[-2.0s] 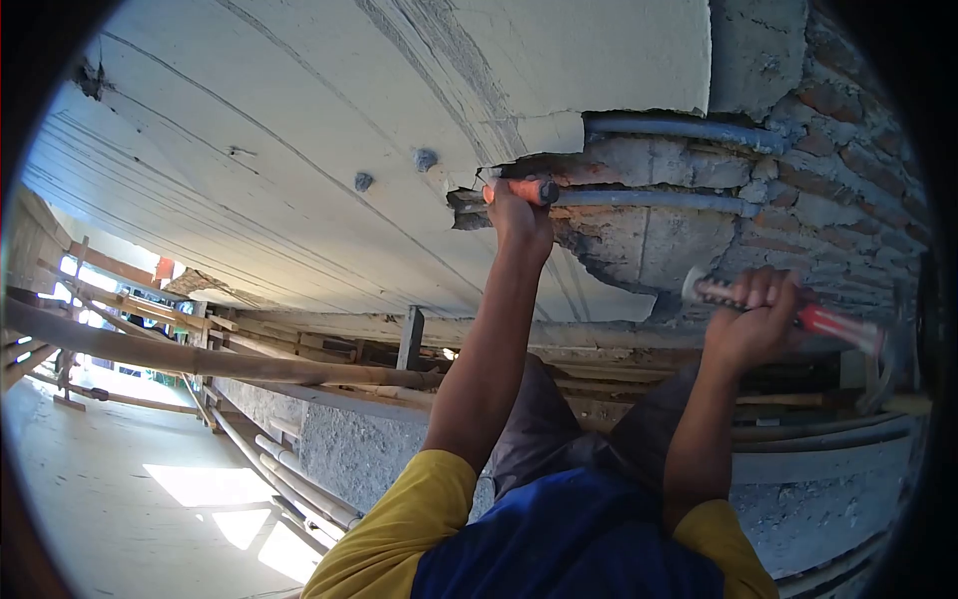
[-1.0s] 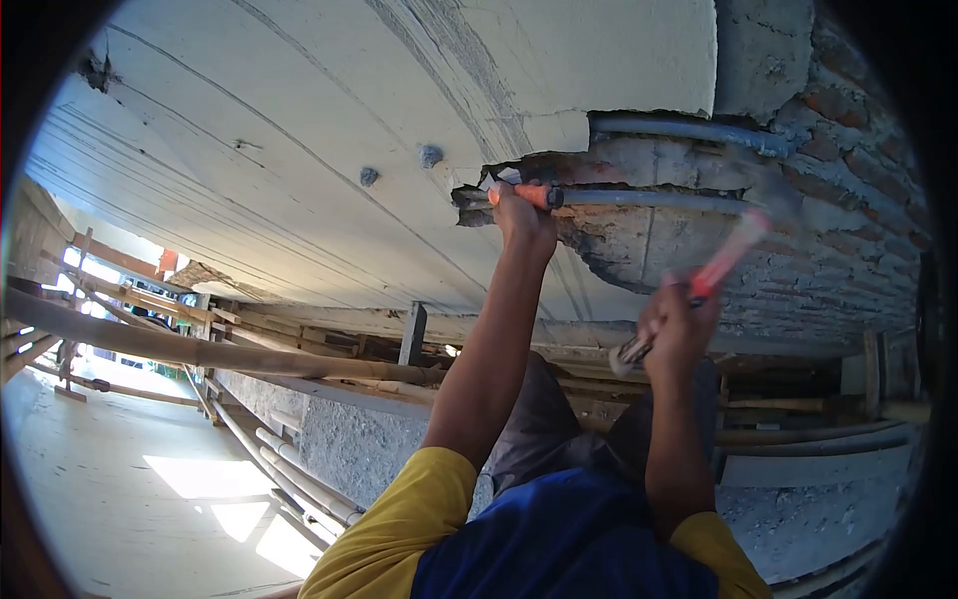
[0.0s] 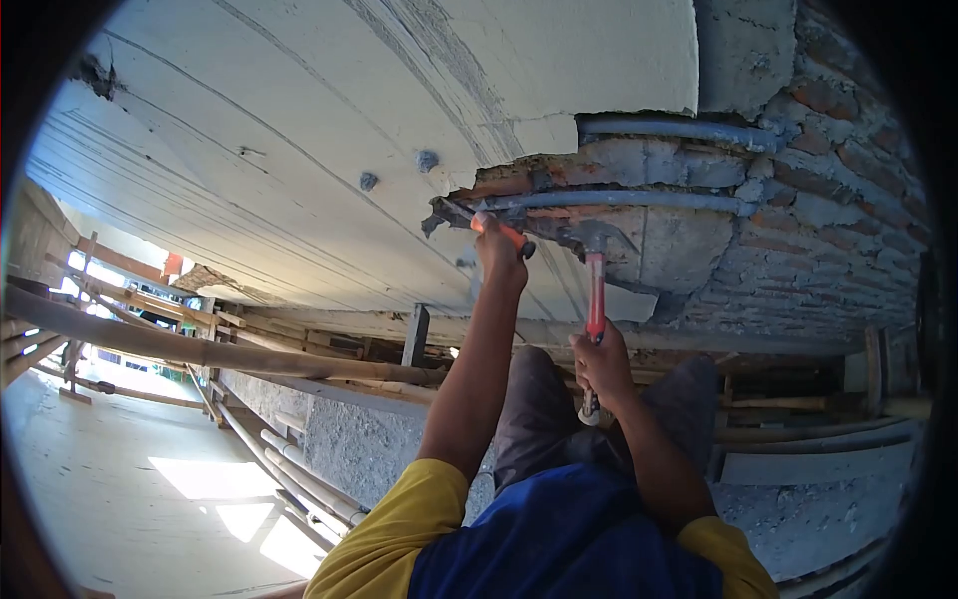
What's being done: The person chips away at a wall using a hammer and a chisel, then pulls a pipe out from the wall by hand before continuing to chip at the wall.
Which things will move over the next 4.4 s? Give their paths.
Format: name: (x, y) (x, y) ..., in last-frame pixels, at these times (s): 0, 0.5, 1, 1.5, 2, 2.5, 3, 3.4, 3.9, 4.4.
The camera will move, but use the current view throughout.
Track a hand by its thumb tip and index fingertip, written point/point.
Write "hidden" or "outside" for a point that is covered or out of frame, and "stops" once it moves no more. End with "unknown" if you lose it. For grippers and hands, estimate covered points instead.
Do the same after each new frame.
claw hammer with red handle: (596, 299) (673, 370) (666, 374) (560, 220) (589, 270) (531, 260) (510, 209) (506, 202) (482, 205) (581, 450)
chisel with orange handle: (495, 229) (492, 268) (534, 284) (514, 395) (510, 385) stops
left hand: (483, 211)/(495, 214) (477, 251)/(492, 256) (528, 265)/(542, 280) (529, 390)/(528, 404) (523, 382)/(524, 392) stops
right hand: (574, 339)/(587, 337) (648, 394)/(659, 394) (656, 399)/(652, 407) (564, 271)/(581, 265) (511, 271)/(522, 261) (462, 276)/(468, 272) (479, 263)/(493, 263) (499, 238)/(509, 245) (482, 235)/(494, 234) (513, 347)/(524, 322)

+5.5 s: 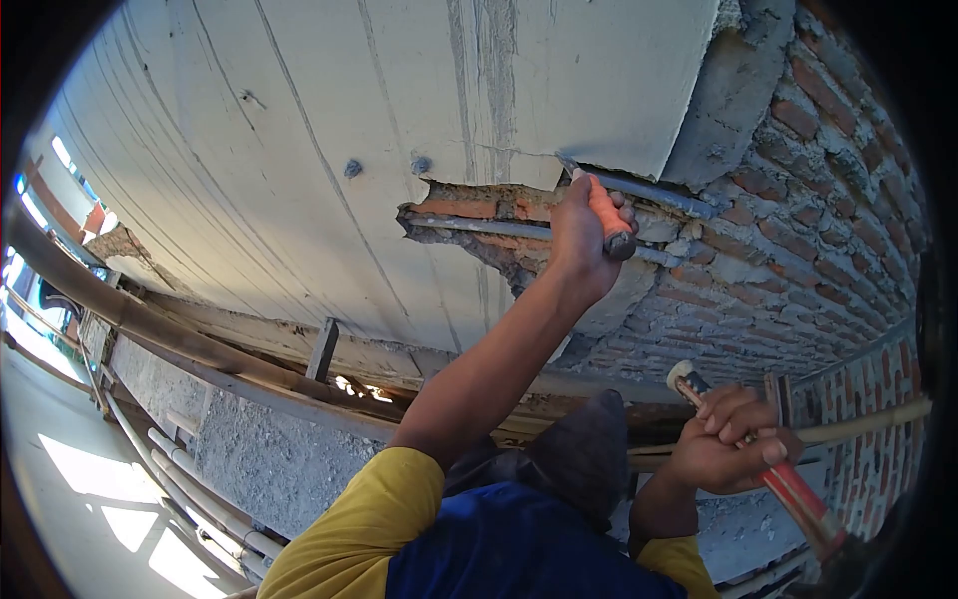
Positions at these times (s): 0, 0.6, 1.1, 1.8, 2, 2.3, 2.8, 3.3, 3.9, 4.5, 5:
claw hammer with red handle: (790, 491) (768, 523) (761, 505) (694, 331) (803, 540) (690, 333) (678, 362) (666, 328) (680, 321) (684, 251) (695, 243)
chisel with orange handle: (600, 205) (610, 187) (612, 180) (612, 178) (611, 181) (609, 182) (610, 183) (613, 178) (615, 172) (617, 141) (576, 87)
left hand: (583, 176)/(600, 185) (585, 160)/(604, 171) (585, 154)/(604, 165) (581, 147)/(602, 158) (581, 155)/(603, 165) (578, 153)/(611, 166) (580, 154)/(607, 164) (578, 149)/(606, 158) (578, 146)/(613, 149) (578, 130)/(619, 119) (553, 96)/(584, 77)
right hand: (768, 440)/(762, 426) (756, 453)/(734, 436) (738, 418)/(719, 418) (659, 357)/(662, 366) (796, 453)/(771, 452) (645, 344)/(646, 352) (632, 322)/(629, 328) (640, 294)/(638, 301) (635, 303)/(632, 324) (656, 273)/(658, 293) (661, 260)/(667, 273)

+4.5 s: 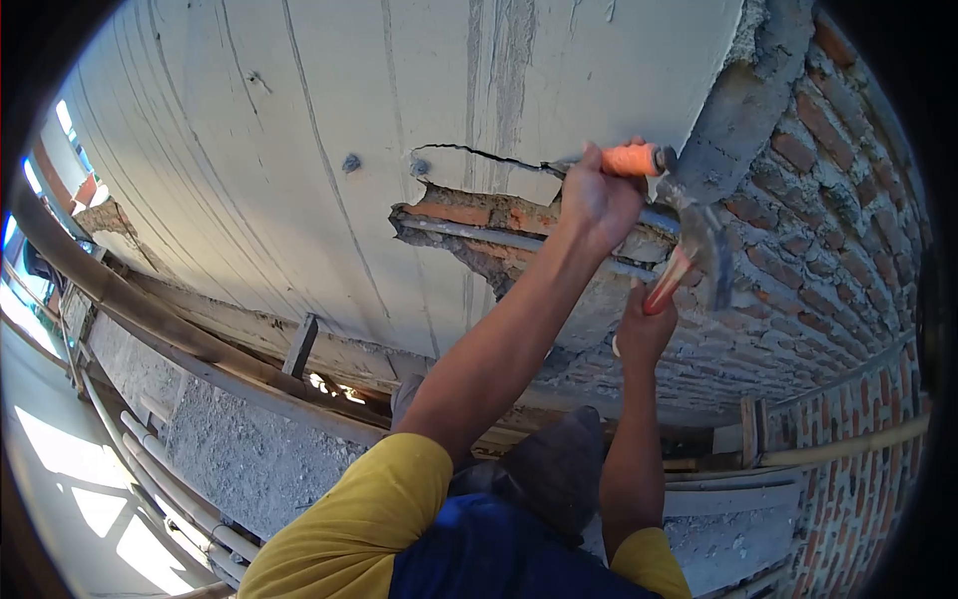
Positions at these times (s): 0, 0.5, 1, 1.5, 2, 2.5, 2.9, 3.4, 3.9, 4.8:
claw hammer with red handle: (675, 273) (687, 265) (701, 385) (664, 289) (676, 423) (612, 459) (590, 456) (584, 446) (580, 443) (573, 439)
chisel with orange handle: (620, 160) (585, 104) (578, 225) (593, 171) (540, 276) (360, 409) (369, 417) (405, 427) (423, 428) (445, 323)
left hand: (582, 146)/(624, 139) (561, 110)/(594, 94) (554, 192)/(581, 199) (561, 157)/(593, 151) (540, 237)/(545, 251) (363, 385)/(366, 392) (372, 399)/(375, 407) (409, 410)/(414, 417) (427, 411)/(431, 414) (445, 301)/(450, 309)
right hand: (646, 291)/(647, 311) (653, 280)/(657, 292) (652, 349)/(654, 369) (630, 311)/(637, 332) (640, 411)/(642, 427) (588, 473)/(590, 486) (571, 472)/(578, 487) (572, 461)/(579, 469) (571, 460)/(578, 468) (564, 459)/(573, 468)

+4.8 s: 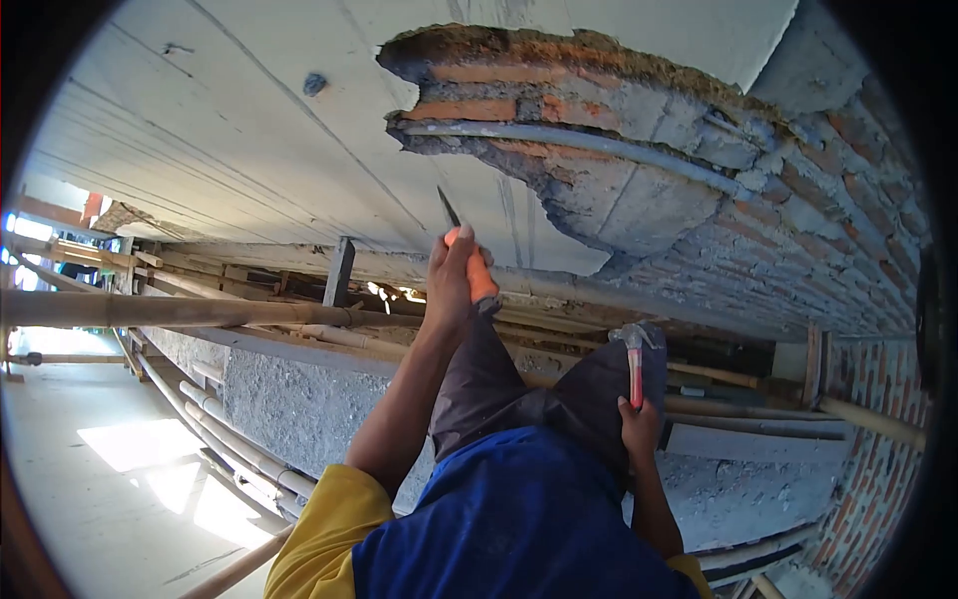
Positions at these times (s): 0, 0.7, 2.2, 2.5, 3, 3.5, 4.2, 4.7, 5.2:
claw hammer with red handle: (635, 374) (806, 415) (626, 384) (633, 379) (637, 379) (638, 384) (621, 370) (716, 308) (695, 262)
chisel with orange handle: (469, 258) (503, 93) (510, 71) (502, 56) (510, 56) (417, 162) (448, 155) (459, 115) (462, 113)
left hand: (465, 230)/(475, 238) (477, 64)/(497, 76) (462, 45)/(488, 51) (472, 39)/(492, 60) (482, 44)/(496, 52) (418, 129)/(427, 134) (433, 132)/(447, 137) (435, 99)/(455, 96) (435, 98)/(451, 101)
right hand: (623, 398)/(632, 408) (749, 352)/(746, 350) (609, 412)/(620, 417) (616, 399)/(625, 408) (619, 398)/(627, 405) (620, 401)/(628, 409) (605, 390)/(616, 400) (669, 287)/(654, 305) (618, 233)/(615, 256)

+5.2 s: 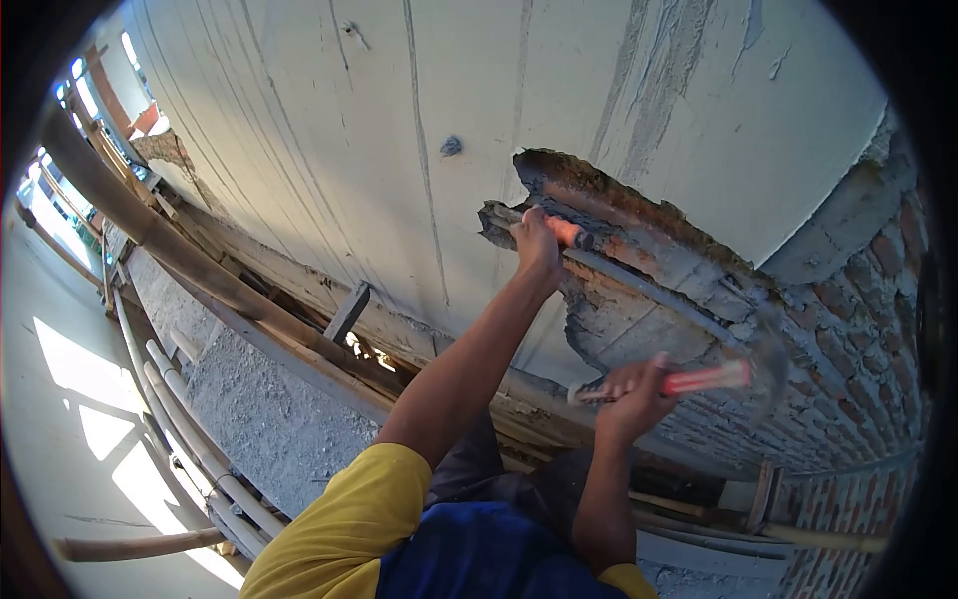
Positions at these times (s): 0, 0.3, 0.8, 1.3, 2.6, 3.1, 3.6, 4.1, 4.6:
claw hammer with red handle: (696, 380) (611, 336) (596, 327) (649, 358) (629, 329) (597, 321) (584, 321) (664, 362) (726, 408)
right hand: (651, 352)/(642, 368) (586, 353)/(591, 369) (556, 348)/(568, 358) (634, 349)/(635, 365) (597, 348)/(607, 353) (599, 346)/(607, 356) (569, 348)/(580, 353) (664, 356)/(667, 350) (678, 361)/(676, 365)

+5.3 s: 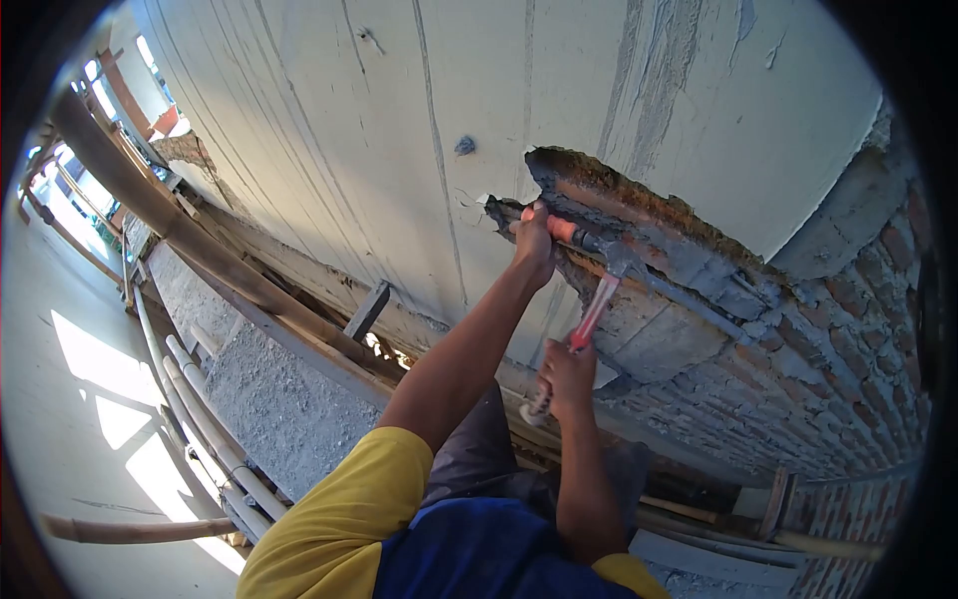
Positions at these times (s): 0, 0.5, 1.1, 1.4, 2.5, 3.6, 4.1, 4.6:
claw hammer with red handle: (593, 313) (588, 317) (683, 439) (766, 426) (617, 454) (627, 484) stops
chisel with orange handle: (548, 225) (547, 230) (527, 239) (543, 220) (481, 308) (466, 236) (472, 253) (483, 240)
left hand: (534, 204)/(550, 212) (535, 204)/(549, 215) (514, 213)/(525, 221) (524, 200)/(534, 208) (479, 281)/(483, 292) (464, 199)/(465, 210) (492, 223)/(471, 228) (512, 227)/(483, 230)
right hand: (548, 341)/(561, 344) (550, 345)/(563, 351) (647, 442)/(655, 451) (727, 363)/(722, 377) (590, 476)/(602, 476) (602, 499)/(611, 501) stops

